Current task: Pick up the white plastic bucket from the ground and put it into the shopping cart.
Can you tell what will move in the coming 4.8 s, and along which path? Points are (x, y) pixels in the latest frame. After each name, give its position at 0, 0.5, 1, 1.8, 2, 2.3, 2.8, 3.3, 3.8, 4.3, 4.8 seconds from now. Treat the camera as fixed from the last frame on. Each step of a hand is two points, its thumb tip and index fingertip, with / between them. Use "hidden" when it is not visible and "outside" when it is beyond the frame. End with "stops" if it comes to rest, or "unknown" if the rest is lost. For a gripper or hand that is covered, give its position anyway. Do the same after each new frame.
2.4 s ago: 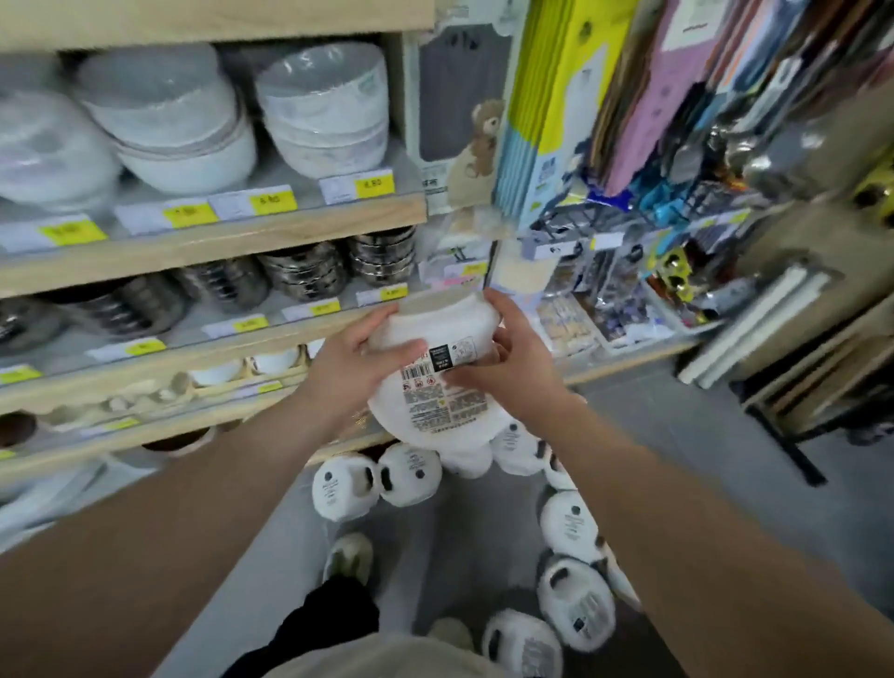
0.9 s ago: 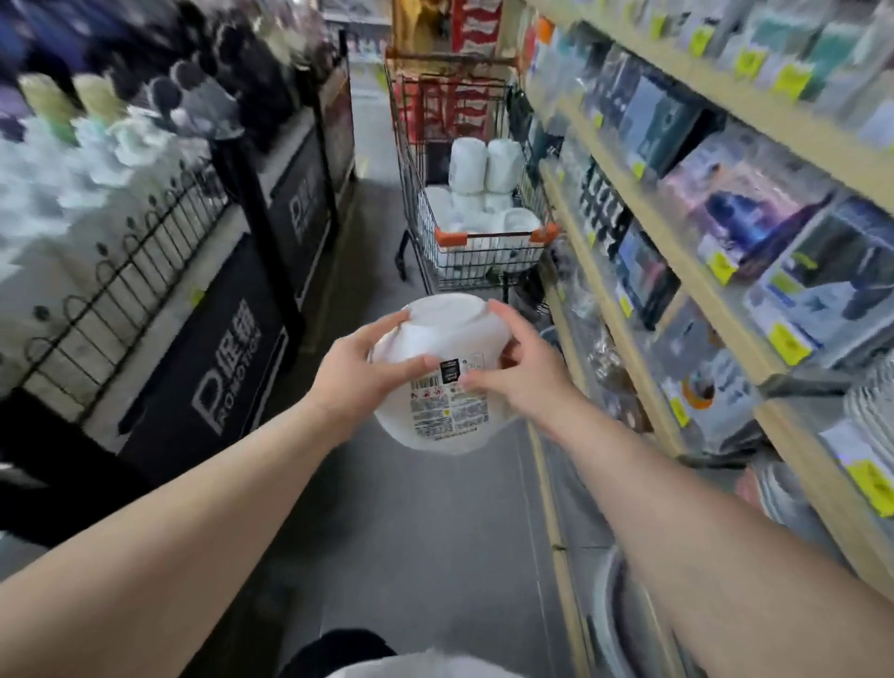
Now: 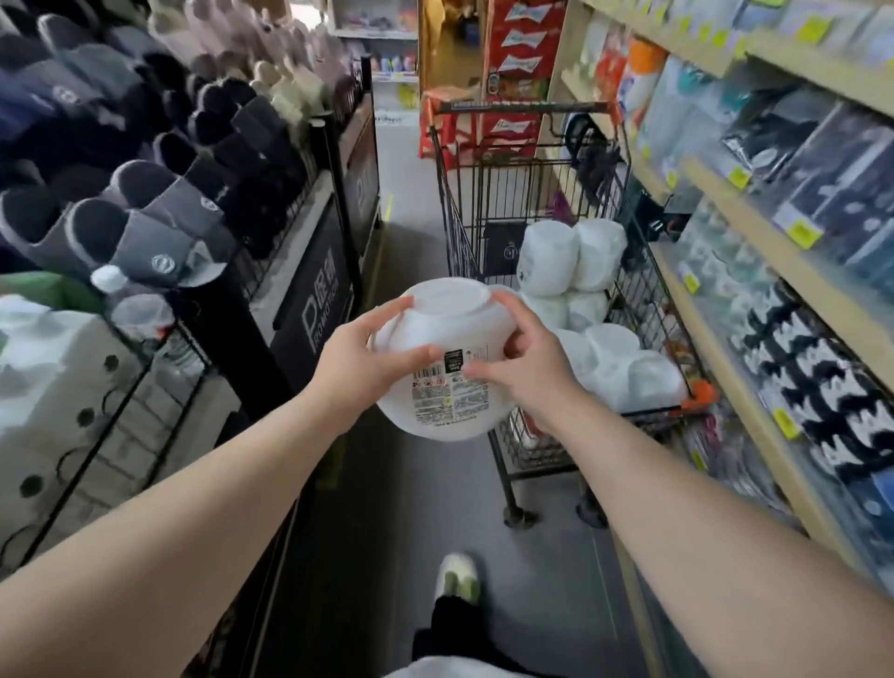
white plastic bucket: (447, 358) (467, 199) (493, 170) (493, 215) (492, 221) (495, 228) (485, 226) hidden hidden hidden hidden
left hand: (442, 349)/(417, 292) (467, 202)/(454, 169) (491, 181)/(506, 163) (479, 241)/(515, 228) (476, 243)/(511, 237) (480, 243)/(513, 238) (530, 229)/(545, 229) (659, 401)/(687, 407) outside unknown
right hand: (459, 371)/(486, 288) (477, 229)/(499, 167) (499, 214)/(546, 190) (499, 236)/(521, 233) (493, 239)/(520, 244) (502, 246)/(536, 263) (527, 243)/(546, 256) (667, 442)/(700, 479) outside unknown

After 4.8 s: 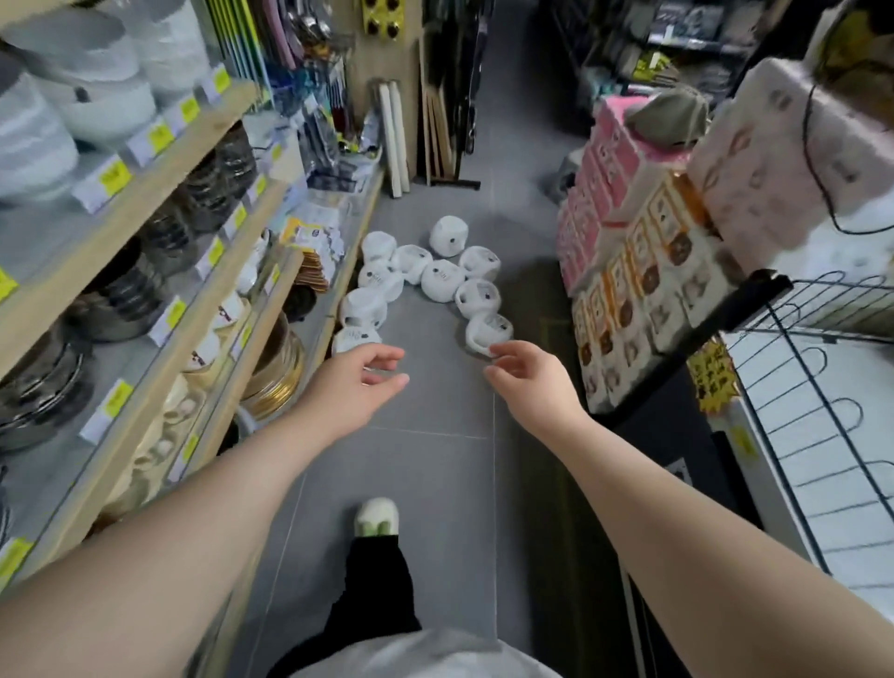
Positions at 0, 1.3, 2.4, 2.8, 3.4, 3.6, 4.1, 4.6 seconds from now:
white plastic bucket: (487, 333) (487, 333) (485, 309) (473, 208) (393, 100) (368, 95) (335, 200) (401, 616)
left hand: (404, 376)/(406, 352) (475, 272)/(471, 270) (484, 308)/(466, 297) (473, 214)/(449, 196) (391, 112)/(352, 86) (365, 112)/(310, 91) (352, 212)/(271, 236) (443, 565)/outside
right hand: (491, 363)/(489, 345) (507, 272)/(508, 272) (485, 298)/(491, 292) (476, 199)/(482, 194) (390, 90)/(383, 90) (357, 93)/(343, 74) (324, 182)/(238, 179) (377, 594)/outside

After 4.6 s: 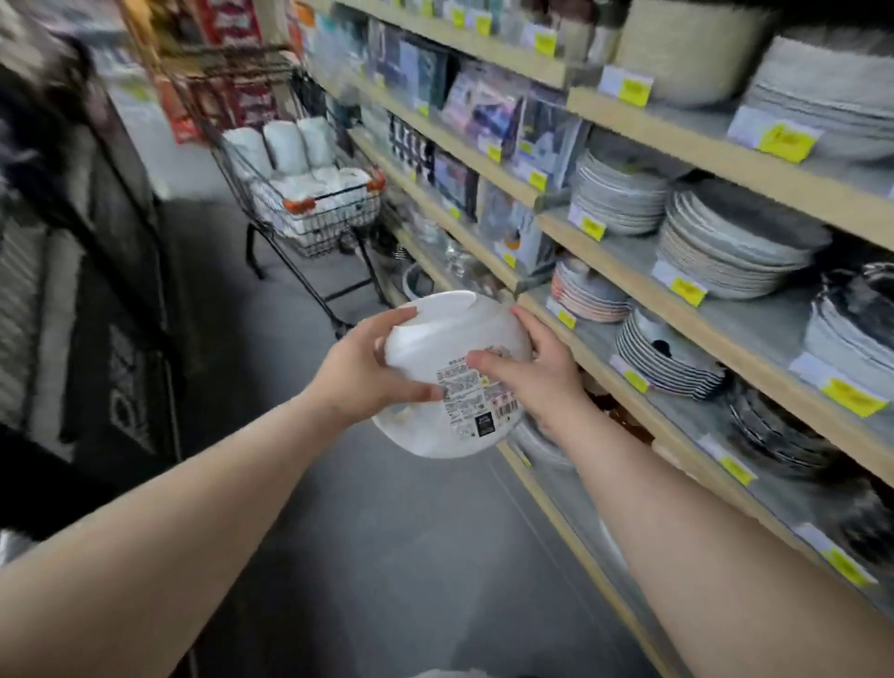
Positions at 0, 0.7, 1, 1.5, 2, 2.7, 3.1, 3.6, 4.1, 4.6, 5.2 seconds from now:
white plastic bucket: (448, 373) (267, 218) (230, 188) (225, 133) (279, 115) (333, 141) stops
left hand: (444, 394)/(418, 313) (266, 220)/(224, 183) (225, 187)/(190, 158) (218, 133)/(201, 108) (271, 115)/(267, 94) (316, 148)/(335, 126) (318, 148)/(335, 133) (328, 118)/(337, 118) (356, 167)/(372, 167) (452, 268)/(466, 272) (584, 511)/(606, 527)
right hand: (466, 356)/(505, 302) (269, 191)/(283, 169) (227, 165)/(243, 149) (222, 109)/(247, 107) (279, 102)/(302, 101) (325, 143)/(357, 145) (324, 146)/(352, 147) (336, 120)/(353, 127) (353, 171)/(371, 182) (425, 284)/(435, 311) (552, 591)/(570, 650)

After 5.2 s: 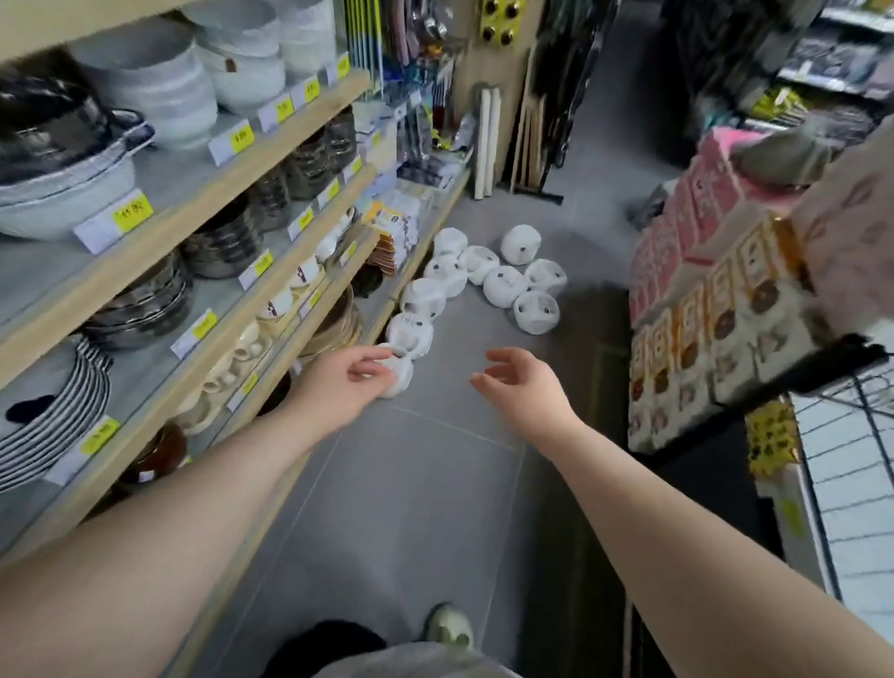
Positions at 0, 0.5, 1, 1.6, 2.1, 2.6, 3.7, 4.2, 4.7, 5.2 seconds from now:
white plastic bucket: (394, 373) (394, 373) (394, 373) (386, 368) (386, 377) (394, 330) (307, 427) outside hidden hidden
left hand: (395, 372)/(400, 351) (411, 247)/(405, 238) (396, 248)/(386, 248) (377, 364)/(366, 370) (385, 368)/(363, 378) (392, 313)/(359, 324) (327, 414)/(227, 513) unknown
right hand: (471, 368)/(486, 351) (449, 233)/(456, 227) (422, 242)/(421, 238) (390, 351)/(384, 335) (391, 372)/(376, 341) (403, 321)/(384, 286) (340, 403)/(180, 378) unknown

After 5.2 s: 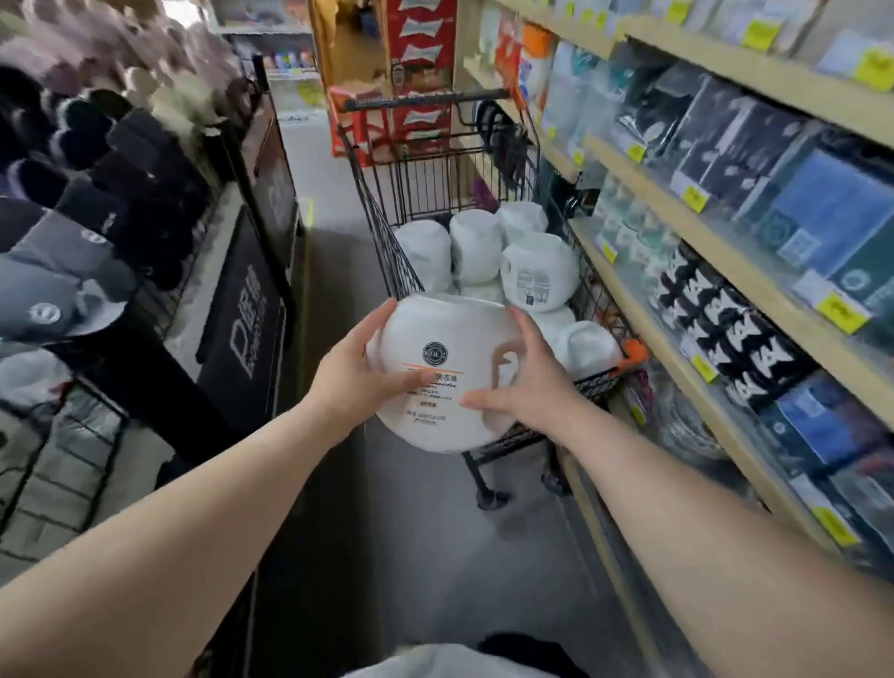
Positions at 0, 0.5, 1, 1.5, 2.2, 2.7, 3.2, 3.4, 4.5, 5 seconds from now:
white plastic bucket: (447, 370) (493, 287) (517, 287) (514, 293) (513, 285) stops
left hand: (438, 375)/(395, 294) (483, 276)/(463, 228) (493, 287)/(502, 243) (493, 277)/(507, 255) (595, 294)/(610, 288) outside unknown
right hand: (459, 401)/(511, 306) (498, 291)/(538, 245) (517, 281)/(553, 254) (508, 283)/(547, 274) (605, 321)/(627, 338) outside unknown

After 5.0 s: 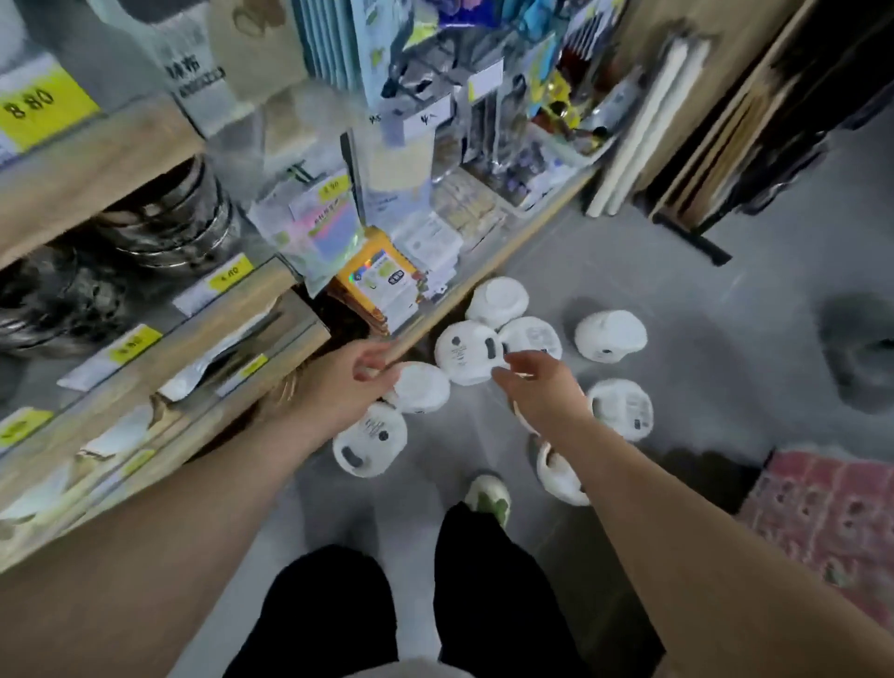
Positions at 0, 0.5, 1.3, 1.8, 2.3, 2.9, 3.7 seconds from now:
white plastic bucket: (418, 387) (418, 387) (417, 382) (408, 346) (260, 350) outside hidden
left hand: (396, 370)/(392, 344) (401, 394)/(393, 369) (413, 395)/(399, 358) (405, 370)/(368, 305) (253, 405)/(117, 288) unknown
right hand: (494, 362)/(504, 351) (435, 377)/(446, 363) (419, 383)/(443, 360) (407, 343)/(442, 293) (253, 338)/(300, 215) outside unknown

